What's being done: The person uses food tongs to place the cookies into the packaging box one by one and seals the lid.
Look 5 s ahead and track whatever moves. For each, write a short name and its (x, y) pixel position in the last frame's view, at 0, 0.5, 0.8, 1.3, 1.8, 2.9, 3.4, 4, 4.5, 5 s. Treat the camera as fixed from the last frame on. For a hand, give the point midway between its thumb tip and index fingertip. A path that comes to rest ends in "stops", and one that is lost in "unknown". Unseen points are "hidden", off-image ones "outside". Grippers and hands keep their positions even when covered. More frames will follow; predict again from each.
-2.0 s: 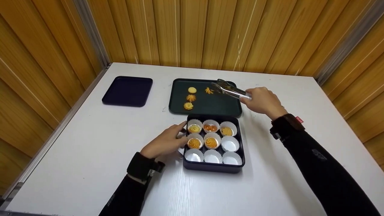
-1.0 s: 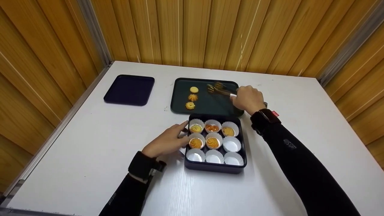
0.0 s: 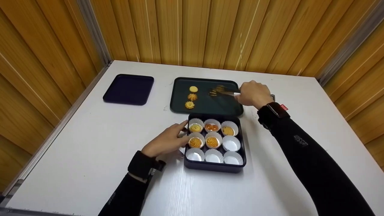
metal food tongs: (238, 94) (245, 93) (259, 94) (274, 114) (282, 134) (276, 136) (272, 137) (268, 122) (237, 100) (219, 105)
leaf-shaped golden cookie: (215, 92) (216, 91) (222, 90) (228, 105) (235, 131) (230, 142) (229, 146) stops
right hand: (243, 99) (250, 98) (263, 98) (277, 117) (286, 139) (278, 145) (276, 145) (271, 130) (240, 103) (222, 108)

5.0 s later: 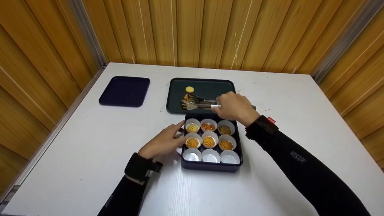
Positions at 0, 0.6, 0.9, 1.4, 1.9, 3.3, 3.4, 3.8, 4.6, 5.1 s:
metal food tongs: (215, 105) (212, 105) (212, 105) (214, 104) (234, 104) (235, 145) (235, 145) (233, 144) (238, 136) (231, 101)
yellow swirl cookie: (185, 106) (185, 105) (186, 105) (186, 103) (195, 100) (192, 153) (192, 154) stops
right hand: (218, 108) (217, 110) (217, 111) (219, 109) (238, 111) (240, 147) (239, 148) (238, 149) (241, 139) (234, 107)

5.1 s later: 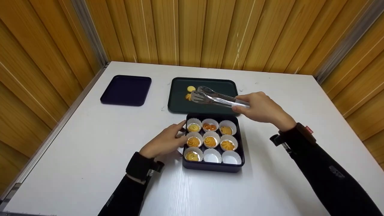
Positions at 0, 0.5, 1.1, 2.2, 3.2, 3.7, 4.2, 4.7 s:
metal food tongs: (233, 101) (219, 99) (215, 98) (224, 96) (217, 99) (223, 98) (247, 101) (264, 132)
ridged orange flower cookie: (190, 97) (190, 97) (190, 97) (190, 97) (192, 96) (196, 95) (208, 93) (216, 130)
right hand: (236, 107) (226, 102) (221, 102) (230, 99) (223, 103) (229, 102) (249, 107) (266, 135)

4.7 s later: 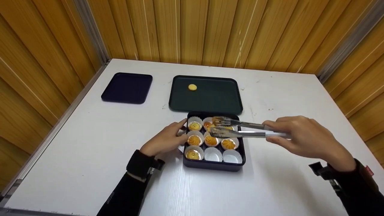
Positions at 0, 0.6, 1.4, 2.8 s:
metal food tongs: (266, 131) (262, 148) (258, 148) (221, 94)
ridged orange flower cookie: (217, 128) (213, 152) (212, 154) (211, 156)
right hand: (268, 134) (263, 151) (260, 152) (227, 98)

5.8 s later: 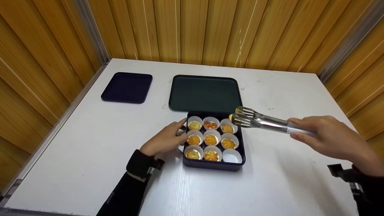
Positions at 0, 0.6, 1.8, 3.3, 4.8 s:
metal food tongs: (288, 127) (287, 148) (276, 148) (290, 119) (290, 128)
smooth round pale cookie: (234, 117) (232, 152) (229, 158) stops
right hand: (292, 131) (291, 155) (282, 156) (290, 120) (289, 130)

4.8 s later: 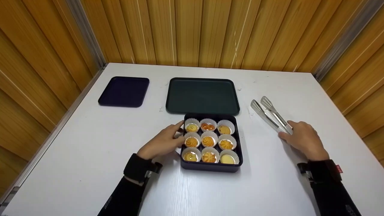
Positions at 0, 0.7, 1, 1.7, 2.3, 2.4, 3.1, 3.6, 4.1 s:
dark purple square box lid: (124, 92) (124, 92) (124, 92) (124, 92) (124, 92) (126, 91) (126, 98) (127, 99) (135, 91)
left hand: (188, 130) (187, 130) (188, 130) (147, 104) (112, 103) (112, 104) (105, 107) (105, 113) (116, 99)
right hand: (285, 130) (239, 124) (237, 128) stops

